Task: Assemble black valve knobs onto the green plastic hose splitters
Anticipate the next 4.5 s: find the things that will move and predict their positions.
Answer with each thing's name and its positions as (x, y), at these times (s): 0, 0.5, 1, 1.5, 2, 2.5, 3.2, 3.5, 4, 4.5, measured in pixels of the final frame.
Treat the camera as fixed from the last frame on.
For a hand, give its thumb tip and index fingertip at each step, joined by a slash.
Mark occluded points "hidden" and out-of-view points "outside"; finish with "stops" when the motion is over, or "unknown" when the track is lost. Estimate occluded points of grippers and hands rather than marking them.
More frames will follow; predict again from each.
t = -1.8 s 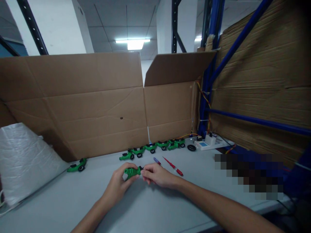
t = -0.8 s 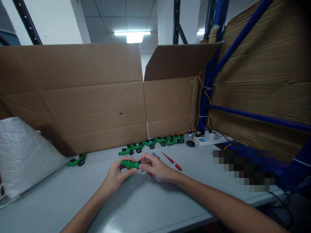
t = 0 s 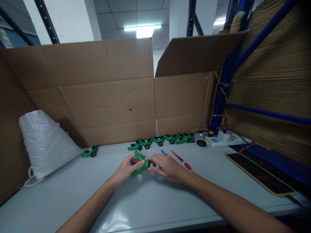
left hand: (145, 162)/(145, 158) (145, 164)/(144, 158) (147, 164)/(145, 156) (147, 166)/(144, 152) (148, 169)/(145, 157) (149, 172)/(149, 164) (149, 171)/(148, 162) (144, 163)/(143, 156) (144, 164)/(143, 158) (147, 169)/(146, 162)
right hand: (150, 170)/(152, 168) (149, 165)/(155, 170) (150, 162)/(154, 168) (150, 163)/(155, 166) (150, 166)/(156, 169) (149, 171)/(153, 170) (149, 170)/(153, 169) (156, 153)/(156, 157) (158, 158)/(155, 159) (158, 161)/(157, 162)

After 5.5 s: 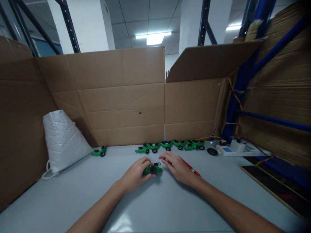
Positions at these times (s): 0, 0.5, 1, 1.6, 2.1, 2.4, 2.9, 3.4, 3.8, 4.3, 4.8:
green plastic hose splitter: (152, 170) (153, 170) (153, 170) (151, 169) (152, 170) (154, 168) (157, 168) (158, 169) (157, 166) (152, 163) (153, 163)
left hand: (155, 177)/(155, 169) (156, 177)/(153, 171) (158, 178)/(154, 172) (156, 177)/(152, 172) (155, 177)/(152, 171) (156, 175)/(154, 167) (157, 176)/(156, 165) (157, 174)/(158, 166) (156, 172)/(157, 164) (154, 168)/(154, 159) (154, 167)/(153, 159)
right hand: (163, 160)/(160, 162) (159, 162)/(160, 164) (158, 167)/(159, 170) (158, 169)/(158, 172) (156, 171)/(156, 167) (157, 170)/(154, 159) (157, 170)/(155, 165) (158, 171)/(157, 165) (157, 168)/(156, 163) (158, 163)/(155, 162) (156, 166)/(154, 163)

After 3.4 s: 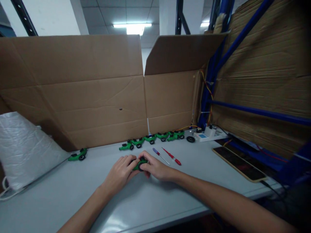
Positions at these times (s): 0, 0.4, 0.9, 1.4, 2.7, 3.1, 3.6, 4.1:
green plastic hose splitter: (140, 165) (139, 162) (134, 160) stops
left hand: (139, 170)/(141, 162) (138, 168)/(139, 160) (137, 165)/(136, 156) (136, 164)/(135, 157) (136, 163)/(136, 152) (136, 164)/(136, 154) stops
right hand: (141, 167)/(139, 162) (139, 165)/(139, 160) (140, 159)/(138, 159) (139, 162)/(137, 160) (136, 157)/(138, 161) (136, 159)/(139, 163) stops

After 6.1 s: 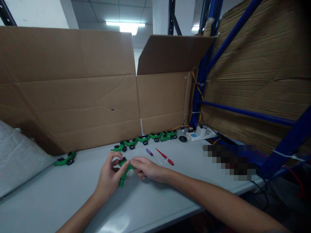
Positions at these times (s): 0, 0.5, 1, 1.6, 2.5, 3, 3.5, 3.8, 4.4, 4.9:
green plastic hose splitter: (125, 169) (125, 169) (125, 164) (128, 162) (130, 166) (131, 164) (131, 167) (132, 166) (133, 168) (128, 163)
left hand: (126, 162)/(121, 159) (127, 160)/(121, 158) (130, 167)/(121, 163) (129, 168)/(126, 160) (132, 176)/(136, 163) (132, 174)/(136, 161) (133, 176)/(138, 164) (131, 172)/(135, 159) (133, 174)/(136, 160) (129, 170)/(130, 159)
right hand: (128, 161)/(134, 167) (127, 162)/(132, 169) (131, 163)/(128, 159) (133, 164)/(130, 156) (133, 172)/(133, 171) (132, 169)/(131, 169) (133, 173)/(132, 171) (131, 166)/(129, 170) (132, 166)/(127, 166) (133, 161)/(129, 160)

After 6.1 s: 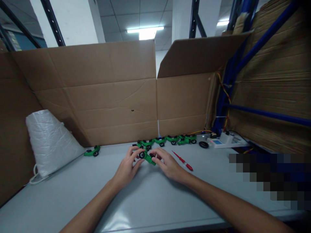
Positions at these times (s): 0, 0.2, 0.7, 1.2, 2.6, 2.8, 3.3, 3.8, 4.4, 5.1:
left hand: (143, 160)/(145, 152) (144, 162)/(146, 153) (143, 161)/(145, 152) (142, 160)/(145, 151) (142, 160)/(142, 149) (142, 156)/(139, 146) (144, 157)/(141, 152) (144, 157)/(141, 151) (144, 159)/(145, 155) (144, 159)/(145, 155)
right hand: (153, 158)/(149, 157) (153, 157)/(151, 158) (153, 156)/(153, 159) (153, 156)/(154, 159) (154, 158)/(148, 157) (155, 158)/(148, 157) (154, 158)/(153, 152) (154, 159)/(154, 155) (152, 163)/(156, 164) (152, 163)/(156, 164)

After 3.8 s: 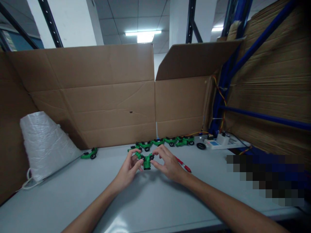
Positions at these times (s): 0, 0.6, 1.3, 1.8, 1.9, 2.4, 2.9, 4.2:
green plastic hose splitter: (146, 161) (145, 165) (146, 165) (145, 162) (146, 162) (146, 162) (147, 162) (139, 157)
left hand: (143, 160)/(141, 153) (143, 162)/(145, 157) (144, 162)/(145, 158) (142, 160)/(143, 158) (142, 160)/(143, 158) (142, 160)/(141, 159) (145, 162)/(143, 157) (138, 156)/(136, 152)
right hand: (153, 162)/(153, 157) (152, 166)/(155, 167) (151, 166)/(156, 167) (152, 163)/(153, 160) (152, 164)/(153, 160) (152, 163)/(152, 158) (154, 161)/(152, 158) (164, 160)/(160, 159)

